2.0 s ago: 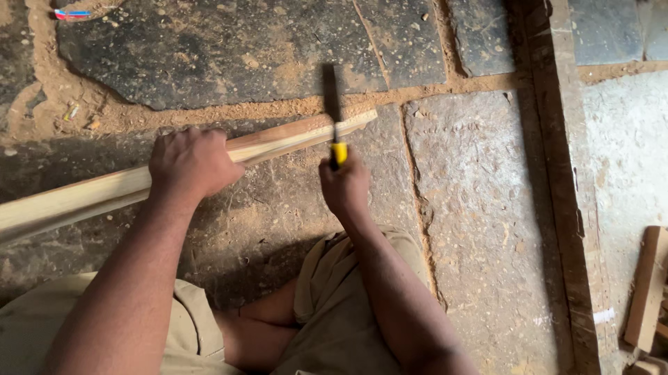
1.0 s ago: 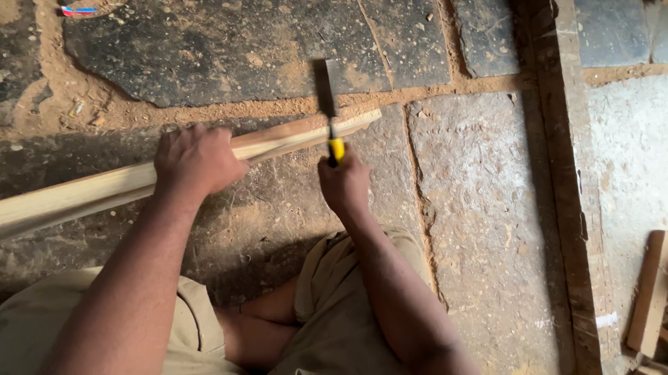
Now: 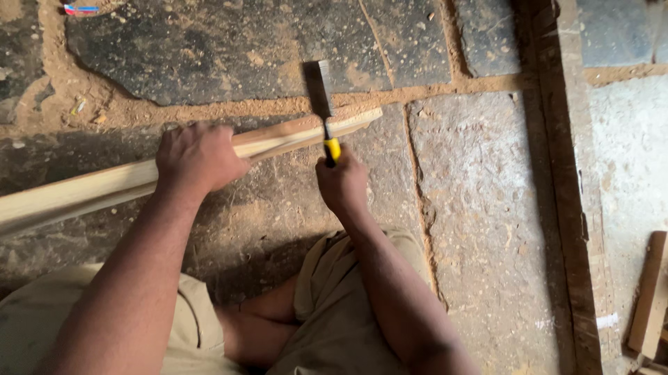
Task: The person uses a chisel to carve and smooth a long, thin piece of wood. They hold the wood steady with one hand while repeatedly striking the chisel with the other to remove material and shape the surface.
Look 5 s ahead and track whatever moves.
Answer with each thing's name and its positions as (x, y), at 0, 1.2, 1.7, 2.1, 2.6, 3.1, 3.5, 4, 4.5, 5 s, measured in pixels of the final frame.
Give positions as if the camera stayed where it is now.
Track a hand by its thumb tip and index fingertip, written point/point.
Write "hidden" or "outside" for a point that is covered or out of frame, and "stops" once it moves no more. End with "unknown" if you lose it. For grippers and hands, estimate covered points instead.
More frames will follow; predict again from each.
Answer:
chisel with yellow and black handle: (328, 131) (360, 143) (332, 140) (351, 139) (375, 147) (320, 149) (320, 141) (352, 142) (322, 141) (364, 136)
right hand: (325, 161)/(331, 161) (338, 155)/(342, 158) (330, 167)/(339, 169) (337, 166)/(345, 163) (349, 161)/(352, 154) (316, 175)/(322, 178) (318, 174)/(323, 169) (327, 159)/(334, 160) (323, 171)/(329, 169) (337, 156)/(343, 157)

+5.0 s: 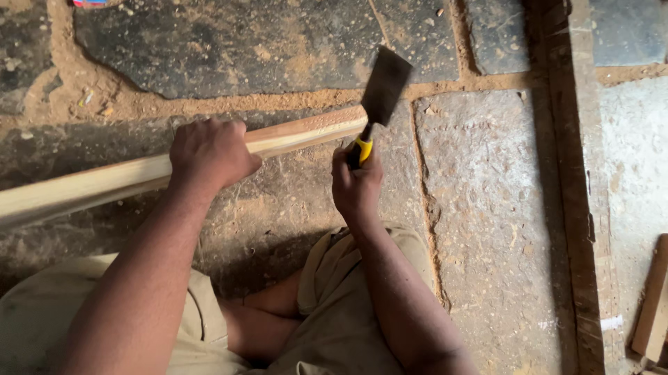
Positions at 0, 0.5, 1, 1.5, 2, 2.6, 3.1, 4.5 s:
chisel with yellow and black handle: (367, 132) (316, 145) (352, 137) (323, 142) (335, 135) (324, 138) (358, 148) (355, 152)
right hand: (340, 152)/(346, 154) (319, 173)/(325, 174) (330, 158)/(335, 158) (319, 164)/(326, 160) (323, 163)/(329, 158) (325, 177)/(331, 166) (334, 163)/(343, 164) (335, 169)/(347, 169)

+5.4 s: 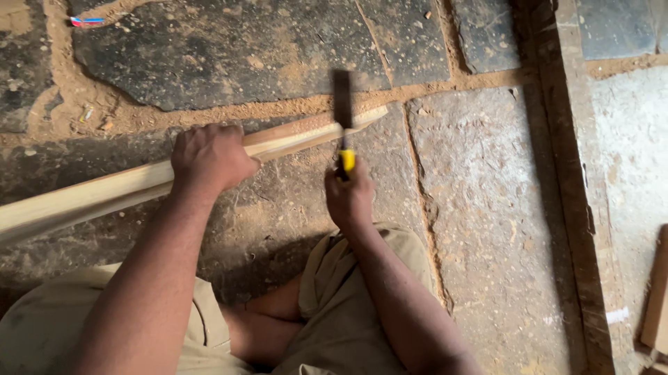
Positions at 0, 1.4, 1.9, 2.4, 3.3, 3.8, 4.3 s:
chisel with yellow and black handle: (345, 141) (347, 157) (313, 144) (340, 144) (314, 143) (352, 144) (316, 140)
left hand: (252, 164)/(232, 144) (250, 160)/(236, 157) (257, 163)/(238, 154) (245, 158)/(235, 158) (255, 160)/(235, 151) stops
right hand: (334, 166)/(342, 160) (318, 163)/(328, 166) (311, 172)/(320, 167) (318, 156)/(325, 159) (312, 171)/(320, 166) (326, 159)/(336, 157) (313, 163)/(323, 158)

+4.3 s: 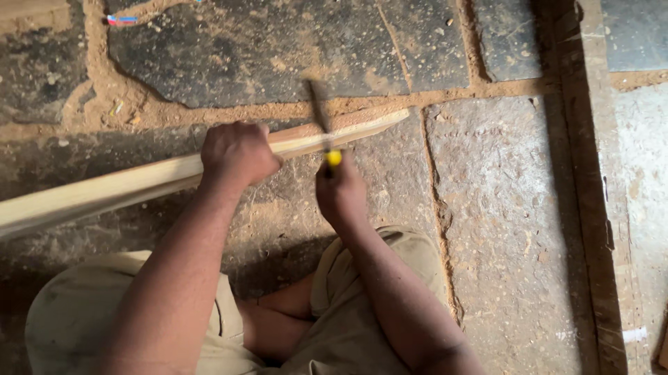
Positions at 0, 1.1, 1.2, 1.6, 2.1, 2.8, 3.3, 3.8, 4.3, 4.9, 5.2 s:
chisel with yellow and black handle: (329, 143) (310, 148) (325, 141) (344, 138) (339, 159) (337, 157) (331, 151) (372, 151) (371, 166) (327, 170) (304, 176)
long thin pale piece of wood: (190, 168) (188, 172) (186, 174) (189, 172) (190, 171) (190, 168) (189, 169) (183, 168) (155, 186) (144, 189) (147, 192)
left hand: (270, 164)/(254, 150) (269, 161)/(254, 153) (269, 166)/(252, 151) (272, 162)/(256, 150) (268, 160)/(255, 151) (271, 159)/(257, 146) (272, 160)/(256, 143) (262, 162)/(255, 142) (245, 179)/(235, 161) (229, 184)/(209, 169) (224, 182)/(212, 169)
right hand: (325, 165)/(335, 161) (320, 179)/(329, 169) (319, 167)/(328, 158) (325, 157)/(337, 151) (326, 169)/(337, 164) (328, 174)/(338, 171) (329, 178)/(340, 171) (349, 177)/(359, 164) (340, 196)/(349, 191) (311, 198)/(315, 195) (302, 198)/(307, 193)

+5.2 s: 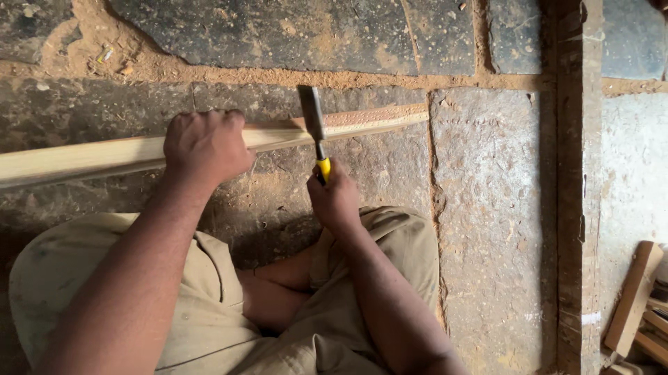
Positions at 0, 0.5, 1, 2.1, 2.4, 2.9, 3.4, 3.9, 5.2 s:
chisel with yellow and black handle: (320, 151) (359, 141) (353, 155) (337, 149) (366, 159) (332, 146) (365, 144) (317, 142) (354, 158)
left hand: (238, 149)/(226, 135) (246, 156)/(223, 135) (246, 157)/(228, 140) (243, 153)/(228, 137) (250, 150)/(233, 139) stops
right hand: (316, 174)/(322, 170) (329, 168)/(337, 158) (330, 168)/(334, 168) (327, 176)/(333, 168) (339, 166)/(347, 166) (321, 178)/(329, 173) (334, 160)/(340, 161) (314, 174)/(322, 163) (328, 166)/(336, 166)

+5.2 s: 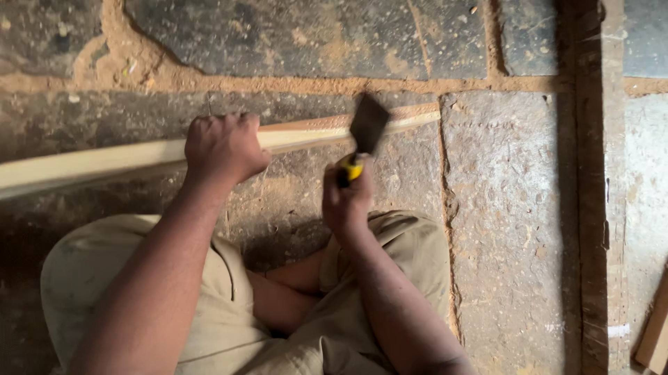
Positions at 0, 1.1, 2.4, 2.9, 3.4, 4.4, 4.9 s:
chisel with yellow and black handle: (356, 158) (344, 163) (373, 157) (344, 147) (372, 143) (350, 140) (379, 144)
left hand: (258, 153)/(242, 139) (259, 149)/(246, 138) (262, 151)/(245, 140) (265, 151)/(243, 135) stops
right hand: (332, 166)/(339, 167) (327, 171)/(329, 164) (349, 163)/(355, 168) (340, 173)/(346, 168) (351, 159)/(357, 160) (343, 165)/(352, 161) (350, 157)/(359, 160)

